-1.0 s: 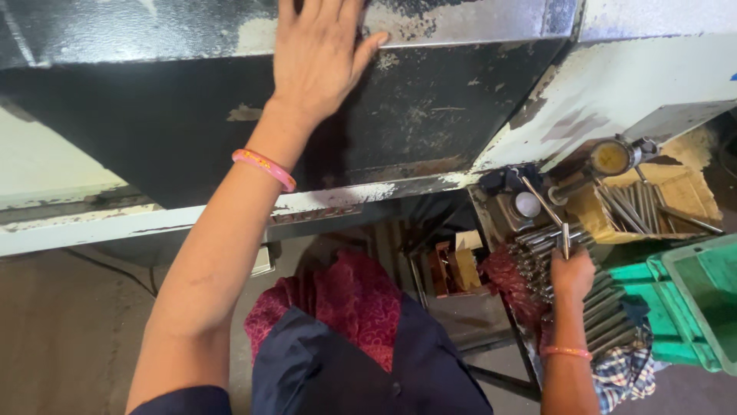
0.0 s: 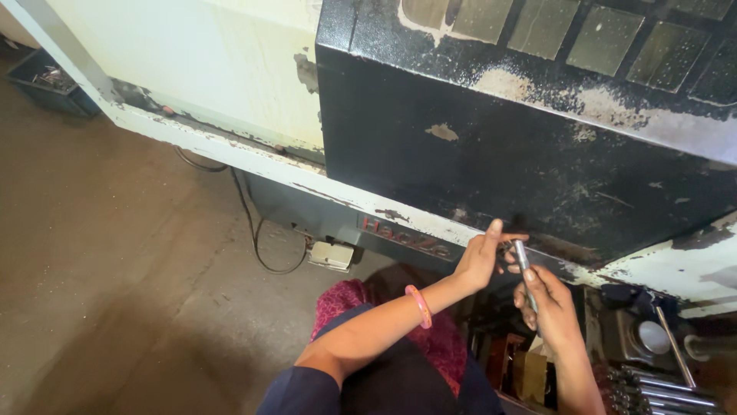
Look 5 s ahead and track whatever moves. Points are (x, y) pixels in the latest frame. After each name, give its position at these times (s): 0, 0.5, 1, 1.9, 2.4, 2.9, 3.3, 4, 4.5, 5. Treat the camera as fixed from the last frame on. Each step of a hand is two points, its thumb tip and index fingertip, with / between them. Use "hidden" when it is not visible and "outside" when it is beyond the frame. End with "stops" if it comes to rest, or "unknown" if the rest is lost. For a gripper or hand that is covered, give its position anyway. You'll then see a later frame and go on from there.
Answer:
shiny steel rod: (526, 277) (517, 269) (571, 338) outside hidden hidden hidden hidden hidden hidden
small flat metal snap gauge: (504, 254) (513, 248) (465, 242) (443, 275) (478, 291) (543, 299) (592, 346) outside hidden hidden
left hand: (496, 221)/(526, 239) (511, 225)/(517, 199) (450, 210)/(475, 216) (430, 245)/(455, 263) (467, 255)/(492, 281) (546, 277)/(566, 285) (547, 190)/(549, 179) (440, 71)/(433, 77) (489, 39)/outside (482, 42)/outside
right hand: (529, 272)/(512, 269) (517, 275)/(504, 271) (573, 347)/(566, 339) outside outside (577, 337)/(575, 320) (593, 356)/(592, 353) outside (655, 199)/(677, 183) (647, 103)/(667, 101)

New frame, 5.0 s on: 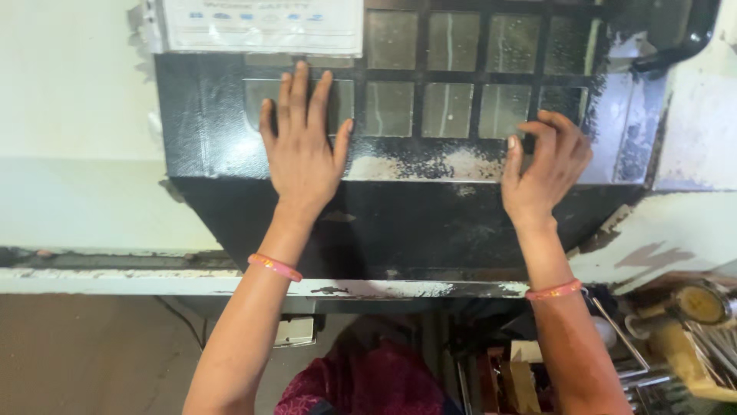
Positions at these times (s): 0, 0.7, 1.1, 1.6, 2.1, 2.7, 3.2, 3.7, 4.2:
left hand: (349, 122)/(323, 75) (347, 121)/(321, 73) (346, 120)/(320, 72) (344, 119)/(319, 72) (341, 122)/(316, 74) (344, 123)/(316, 76) (333, 132)/(307, 84) (322, 130)/(299, 89) (315, 138)/(294, 91)
right hand: (510, 138)/(525, 133) (505, 123)/(525, 131) (503, 121)/(523, 129) (501, 121)/(521, 126) (503, 124)/(521, 125) (499, 235)/(509, 227) (721, 370)/(732, 371) (728, 379)/outside outside

